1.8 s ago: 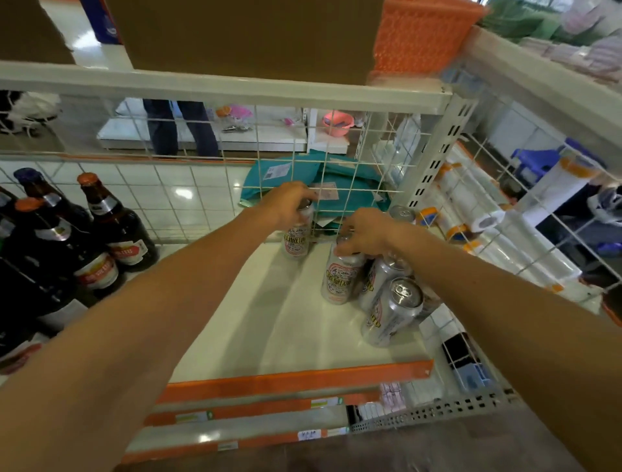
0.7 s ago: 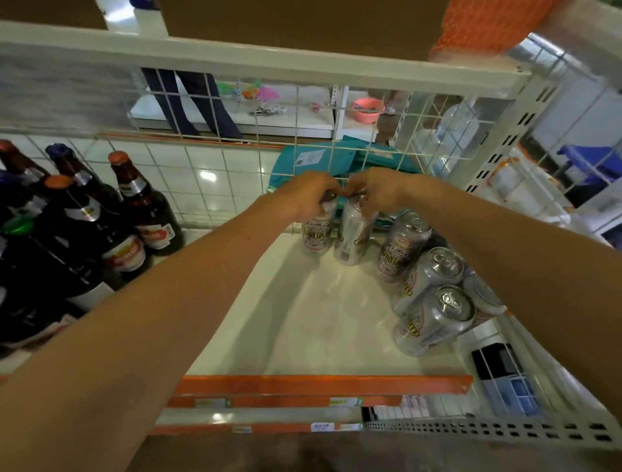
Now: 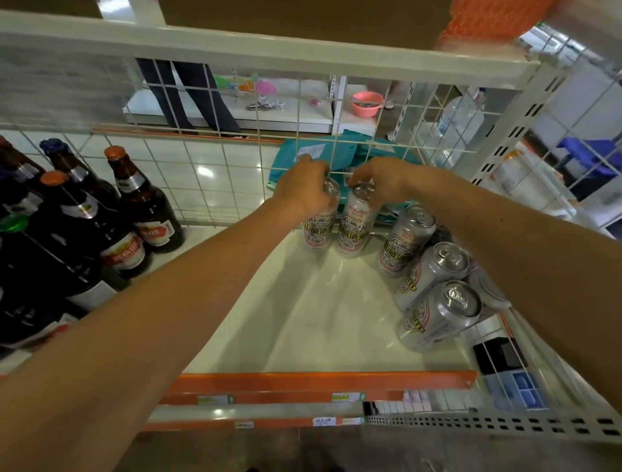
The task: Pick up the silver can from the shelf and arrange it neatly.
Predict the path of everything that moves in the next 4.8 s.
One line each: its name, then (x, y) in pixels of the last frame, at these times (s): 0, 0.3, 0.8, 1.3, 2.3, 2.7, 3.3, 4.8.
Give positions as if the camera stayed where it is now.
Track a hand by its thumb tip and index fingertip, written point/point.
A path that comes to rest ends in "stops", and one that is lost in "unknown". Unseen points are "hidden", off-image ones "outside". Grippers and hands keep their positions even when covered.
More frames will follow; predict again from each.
silver beer can: (319, 222) (319, 220) (323, 218) (324, 220) (328, 218) (330, 194) stops
silver beer can: (356, 223) (355, 224) (357, 221) (360, 223) (373, 214) stops
silver beer can: (404, 239) (404, 239) (404, 239) (404, 239) (404, 239) (404, 252) (358, 257) (325, 251)
silver beer can: (431, 272) (431, 272) (431, 272) (431, 272) (431, 272) (431, 272) (431, 272) (423, 287)
left hand: (334, 196)/(328, 175) (337, 208)/(328, 181) (341, 205)/(327, 171) (338, 203)/(326, 180) (333, 186)/(326, 170) (363, 210)/(363, 201) (366, 261)/(361, 216) (339, 228)/(336, 212)
right hand: (373, 207)/(350, 181) (351, 213)/(359, 185) (368, 207)/(352, 182) (363, 198)/(358, 184) (380, 194)/(382, 177) (406, 232)/(413, 217) (366, 242)/(364, 216) (421, 271)/(433, 245)

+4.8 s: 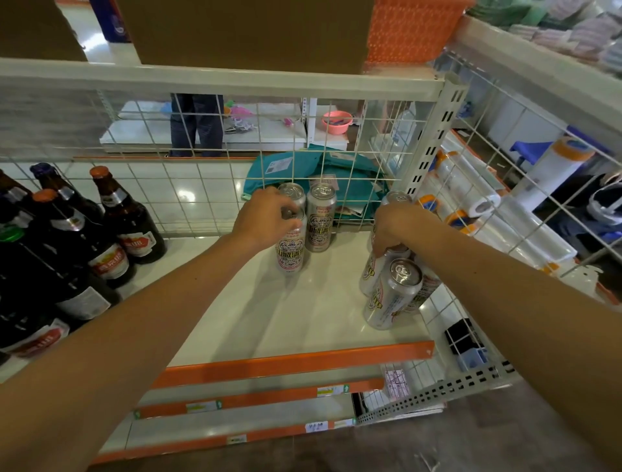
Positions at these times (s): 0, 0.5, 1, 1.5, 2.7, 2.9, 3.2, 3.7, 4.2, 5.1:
silver beer can: (291, 243) (288, 243) (285, 244) (284, 244) (284, 248) (299, 262) stops
silver beer can: (377, 268) (338, 252) (325, 246) (328, 245) (316, 242) (323, 233) stops
silver beer can: (392, 294) (392, 294) (392, 294) (392, 294) (392, 294) (392, 294) (394, 293) (386, 297) (308, 278) (293, 271)
silver beer can: (424, 290) (424, 290) (424, 290) (424, 290) (424, 290) (424, 290) (424, 290) (424, 290) (424, 290) (357, 272)
left hand: (301, 223)/(298, 210) (301, 221)/(298, 209) (301, 220)/(298, 208) (299, 219)/(297, 209) (302, 218)/(297, 208) (340, 225)/(335, 207) (417, 295)/(397, 261) (406, 288)/(382, 281) (313, 264)/(309, 250) (292, 252)/(296, 231)
right hand: (373, 253)/(383, 232) (349, 244)/(339, 219) (338, 231)/(316, 211) (318, 228)/(338, 212) (314, 223)/(336, 212) (343, 207)/(362, 206) (389, 221)/(400, 211) (418, 229)/(438, 235) (421, 269)/(437, 253) (365, 264)/(360, 234)

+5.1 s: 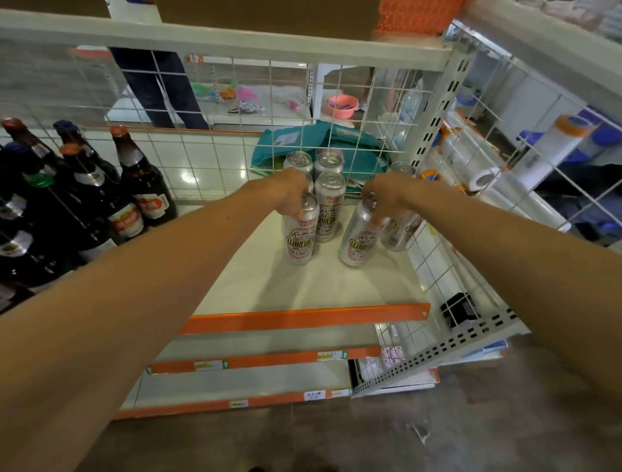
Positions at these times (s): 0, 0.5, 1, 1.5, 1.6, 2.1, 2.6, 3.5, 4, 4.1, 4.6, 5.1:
silver beer can: (300, 232) (299, 232) (298, 231) (298, 230) (299, 231) (306, 219) stops
silver beer can: (361, 235) (330, 233) (329, 231) (329, 230) (330, 231) (337, 228) stops
silver beer can: (401, 231) (401, 231) (401, 231) (401, 231) (401, 231) (401, 231) (407, 217) (419, 253) (335, 283) (321, 286) (320, 285) (298, 275)
left hand: (300, 214)/(303, 195) (302, 220)/(305, 199) (300, 216)/(304, 193) (298, 216)/(305, 195) (295, 219)/(305, 193) (293, 191)/(283, 192) (365, 196)/(370, 188) (377, 219)/(379, 206) (326, 286)/(329, 259) (313, 283)/(320, 252) (328, 272)/(341, 229) (323, 251)/(300, 217)
right hand: (368, 226)/(364, 199) (333, 225)/(337, 202) (327, 223)/(336, 200) (327, 224)/(335, 197) (327, 224)/(335, 194) (342, 177)/(365, 197) (413, 205)/(413, 186) (407, 243)/(406, 214) (360, 269)/(323, 239) (345, 265)/(306, 238) (380, 246)/(369, 213) (391, 258)/(392, 231)

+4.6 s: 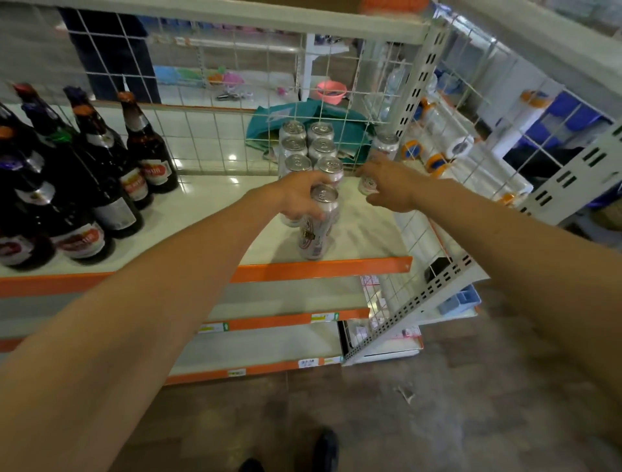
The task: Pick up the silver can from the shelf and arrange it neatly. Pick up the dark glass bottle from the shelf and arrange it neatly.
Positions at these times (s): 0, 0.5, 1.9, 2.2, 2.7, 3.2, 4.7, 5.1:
silver beer can: (317, 223) (299, 212) (302, 208) (299, 213) (296, 214) (299, 214) (292, 227) (292, 227)
silver beer can: (380, 159) (380, 159) (379, 163) (378, 183) (343, 213) (329, 213) (326, 220) (326, 220)
left hand: (323, 220)/(334, 184) (319, 200)/(297, 172) (321, 204)/(290, 181) (323, 203)/(289, 175) (303, 208)/(298, 177) (309, 204)/(298, 175) (256, 168)/(231, 138) (79, 101)/(72, 89)
right hand: (367, 198)/(358, 170) (377, 207)/(378, 186) (374, 153)/(388, 134) (373, 172)/(390, 158) (346, 205)/(351, 177) (331, 206)/(335, 177) (313, 147)/(319, 136) (253, 125)/(259, 122)

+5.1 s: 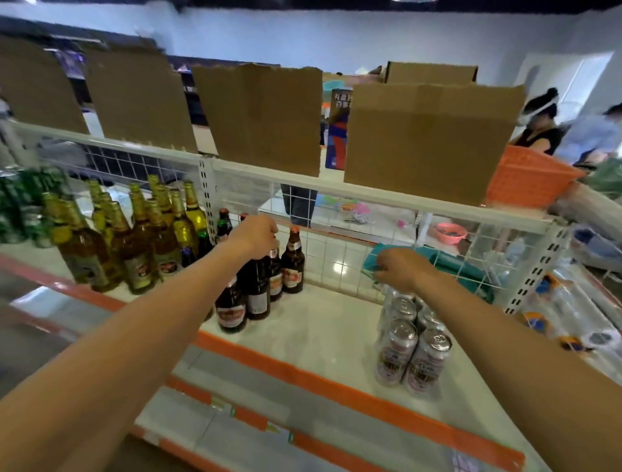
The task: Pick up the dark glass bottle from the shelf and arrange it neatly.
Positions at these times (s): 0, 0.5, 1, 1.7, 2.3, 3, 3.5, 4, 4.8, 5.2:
dark glass bottle with orange cap: (293, 264) (293, 264) (292, 262) (338, 268) (323, 265) (314, 263) (314, 263) (314, 263) (312, 252) (306, 241)
dark glass bottle with orange cap: (273, 272) (273, 272) (273, 272) (273, 272) (273, 272) (273, 272) (272, 260) (288, 258) (295, 250) (289, 247)
left hand: (278, 241)/(276, 232) (289, 224)/(287, 216) (298, 236)/(297, 232) (347, 245)/(348, 239) (337, 242)/(337, 235) (270, 215)/(271, 213) (260, 225)/(265, 223) (285, 237)/(290, 232) (294, 240)/(301, 235) (270, 235)/(272, 236)
right hand: (374, 274)/(379, 272) (317, 254)/(325, 248) (324, 270)/(332, 265) (336, 254)/(345, 251) (325, 252)/(333, 250) (287, 229)/(290, 221) (268, 247)/(273, 239) (288, 241)/(298, 238) (306, 238)/(311, 227) (301, 223)/(303, 218)

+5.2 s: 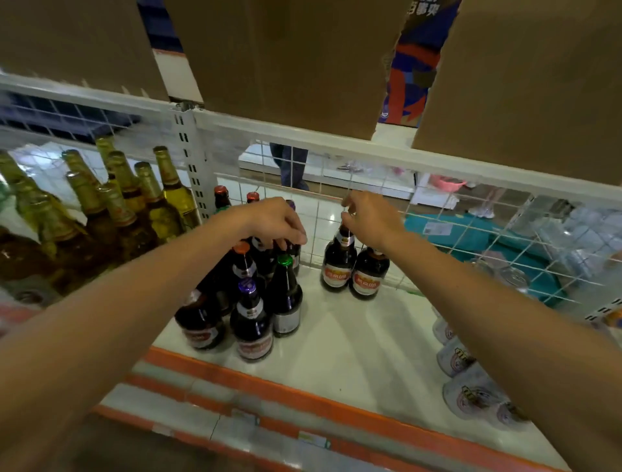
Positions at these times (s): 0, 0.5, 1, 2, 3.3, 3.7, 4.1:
dark glass bottle with orange cap: (339, 258) (345, 276) stops
dark glass bottle with green cap: (285, 299) (295, 303) (356, 287) (378, 299) (365, 295) stops
dark glass bottle with purple cap: (251, 322) (251, 322) (251, 322) (251, 322) (308, 289) (333, 279) (334, 281)
left hand: (305, 238)/(306, 237) (303, 269)/(296, 255) (379, 242)/(355, 243) (329, 184)/(311, 208) (317, 316)/(309, 293) (339, 306)/(329, 291) (338, 307)/(326, 291)
right hand: (344, 212)/(344, 203) (347, 286)/(357, 293) (362, 284)/(370, 259) (383, 234)/(390, 221) (306, 266)/(314, 249) (336, 251)/(343, 236) (340, 255)/(342, 236)

